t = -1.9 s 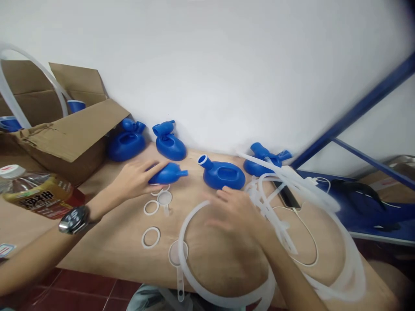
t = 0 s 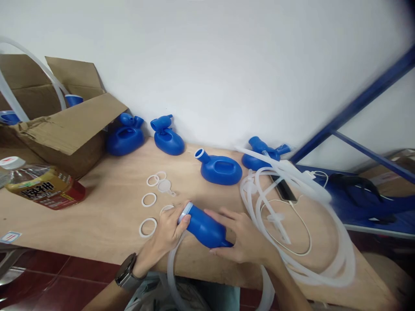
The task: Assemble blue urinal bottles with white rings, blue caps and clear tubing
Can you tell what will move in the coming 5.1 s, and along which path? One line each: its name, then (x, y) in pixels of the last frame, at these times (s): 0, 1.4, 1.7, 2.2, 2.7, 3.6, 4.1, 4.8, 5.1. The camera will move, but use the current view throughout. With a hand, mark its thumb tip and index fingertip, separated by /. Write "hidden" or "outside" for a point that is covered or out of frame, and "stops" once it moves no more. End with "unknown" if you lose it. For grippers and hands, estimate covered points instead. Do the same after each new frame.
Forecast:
blue funnel cap with handle: (206, 228) (199, 206) (201, 206) (205, 231) (218, 195) (246, 200) (309, 264) outside outside
clear corrugated tube: (172, 281) (172, 281) (172, 281) (172, 281) (172, 281) outside (406, 291) (364, 268) (329, 307)
clear round lid with tab: (167, 213) (172, 206) (177, 199) stops
white plastic ring: (185, 213) (180, 203) (181, 203) (174, 225) (166, 220) (154, 213) stops
white plastic ring: (148, 227) (150, 208) (150, 204) stops
left hand: (186, 214)/(192, 203) (163, 216)/(171, 203) (172, 208)/(180, 202) (178, 224)/(159, 234) (175, 218)/(173, 203) (274, 245)/(269, 251) (268, 198)/(265, 201) (259, 205)/(254, 193) (293, 259)/(286, 231)
right hand: (208, 253)/(203, 208) (208, 217)/(201, 195) (210, 218)/(204, 197) (211, 243)/(200, 214) (220, 207)/(225, 182) (256, 207)/(254, 172) (300, 281)/(327, 258) outside outside

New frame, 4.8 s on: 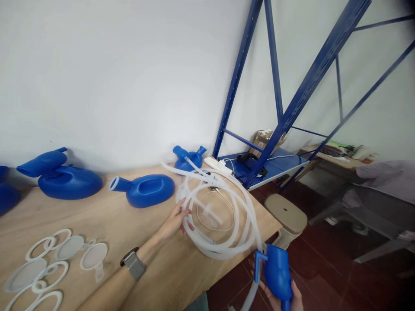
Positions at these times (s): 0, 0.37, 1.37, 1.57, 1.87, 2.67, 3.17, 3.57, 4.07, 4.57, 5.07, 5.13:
blue funnel cap with handle: (277, 272) (307, 244) (245, 194) (244, 192) (245, 183) (238, 178) (166, 187) (146, 196) outside outside outside outside
clear corrugated tube: (250, 216) (239, 263) (141, 220) stops
clear corrugated tube: (204, 177) (204, 177) (192, 191) (190, 190) (188, 199) (175, 193) (200, 173) (200, 173) (185, 166) (139, 202) (174, 230) (175, 230)
left hand: (189, 208)/(186, 198) (215, 241)/(212, 218) (179, 187)/(181, 181) (171, 188)/(172, 187) (169, 195)/(171, 195) (150, 184)/(156, 181) (130, 186)/(136, 174) (136, 200)/(135, 173) outside unknown
right hand: (276, 278)/(274, 253) (322, 247)/(292, 227) (243, 192)/(245, 192) (242, 191)/(245, 192) (245, 181)/(246, 183) (239, 177)/(241, 173) (169, 183)/(169, 181) (149, 198)/(153, 187) (202, 159)/(196, 156) (163, 187)/(159, 196) (194, 204)/(187, 201) (195, 207)/(188, 205)

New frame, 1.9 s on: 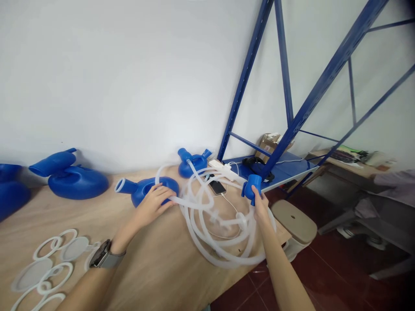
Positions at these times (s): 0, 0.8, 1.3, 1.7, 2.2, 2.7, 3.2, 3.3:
blue funnel cap with handle: (252, 188) (246, 184) (172, 192) (152, 201) outside outside outside outside
clear corrugated tube: (193, 204) (180, 198) (208, 179) (208, 179) (192, 171) (146, 207) (178, 236) (180, 236)
left hand: (174, 199)/(176, 199) (156, 188)/(162, 185) (136, 190)/(143, 178) (142, 205)/(142, 177) outside unknown
right hand: (252, 187)/(253, 188) (248, 184)/(248, 178) (176, 188)/(175, 185) (155, 203)/(159, 191) (210, 164)/(203, 160) (170, 193)/(165, 202) (199, 209)/(192, 206) (200, 213)/(193, 210)

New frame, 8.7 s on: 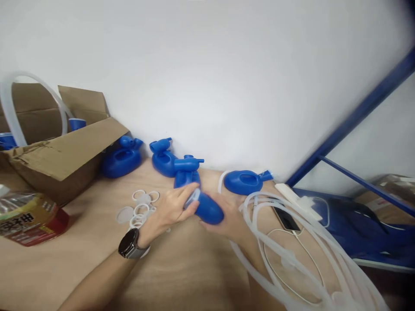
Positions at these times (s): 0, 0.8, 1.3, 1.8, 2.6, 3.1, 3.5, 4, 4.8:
blue funnel cap with handle: (207, 208) (181, 227) (188, 238) (185, 227) (178, 234) (178, 234) (179, 232) (179, 228) (182, 232)
clear corrugated tube: (256, 276) (266, 294) (271, 273) outside outside outside outside outside outside
white plastic ring: (193, 199) (167, 223) (155, 234) hidden hidden hidden hidden hidden hidden
left hand: (195, 195)/(198, 186) (167, 229)/(165, 232) (159, 236)/(143, 251) (172, 229)/(173, 207) (166, 249)/(172, 231) (163, 244)/(174, 236) (166, 242)/(176, 232) (171, 239)/(177, 225) (174, 239)/(171, 221)
right hand: (201, 219)/(201, 191) (185, 242)/(176, 210) (195, 250)/(179, 221) (185, 238)/(185, 213) (199, 220)/(196, 223) (200, 220)/(197, 224) (193, 231)/(194, 218) (195, 226)/(194, 216) (196, 235)/(193, 214)

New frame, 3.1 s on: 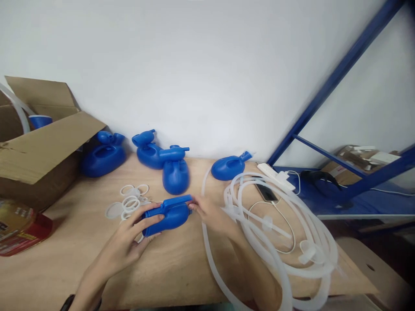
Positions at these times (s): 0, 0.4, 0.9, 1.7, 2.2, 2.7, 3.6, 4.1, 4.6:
blue funnel cap with handle: (167, 216) (169, 215) (168, 213) (167, 221) (159, 241) (96, 217) (112, 204) (155, 199) (204, 181)
blue urinal bottle: (228, 168) (228, 168) (228, 168) (228, 168) (228, 168) (228, 168) (224, 169) (207, 183) (203, 197)
clear corrugated tube: (250, 307) (238, 302) (252, 304) (255, 301) (274, 291) (305, 295) (253, 245) (244, 284) (244, 290)
left hand: (154, 227)/(164, 218) (157, 225)/(165, 215) (161, 222)/(166, 209) (165, 221)/(160, 207) (159, 238)/(155, 216) (100, 229)/(87, 204) (114, 206)/(104, 203) (153, 196)/(147, 190) (200, 167)/(198, 171)
right hand: (189, 203)/(187, 207) (184, 213)/(183, 202) (186, 210)/(185, 201) (185, 215)/(181, 198) (184, 236)/(178, 205) (227, 191)/(222, 183) (220, 160)/(225, 157) (203, 177)/(207, 172) (203, 191)/(214, 163)

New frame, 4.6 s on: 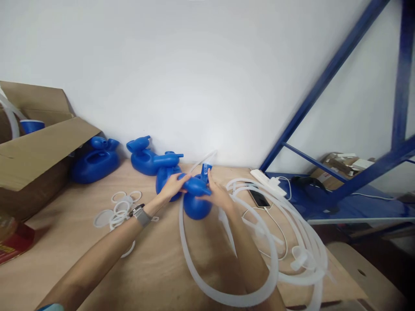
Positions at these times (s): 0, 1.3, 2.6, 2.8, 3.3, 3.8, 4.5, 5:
blue funnel cap with handle: (196, 187) (212, 186) stops
blue urinal bottle: (197, 203) (201, 204) (202, 206) (201, 209) (200, 211) (200, 214) (196, 217) (207, 209)
clear corrugated tube: (237, 300) (234, 263) (218, 240) (217, 240) (215, 251) (240, 263) (224, 289) (183, 277)
left hand: (194, 173)/(192, 177) (206, 172)/(205, 173) (210, 166)/(209, 163) (209, 161)/(208, 158) (212, 165)/(210, 163) (213, 162)/(211, 159) (208, 171)/(208, 168) (205, 171)/(203, 167)
right hand: (197, 198)/(207, 169) (208, 188)/(205, 190) (213, 188)/(210, 190) (213, 192)/(211, 193) (213, 193)/(210, 195) (214, 197)/(207, 195) (214, 200)/(204, 191) (231, 210)/(231, 200)

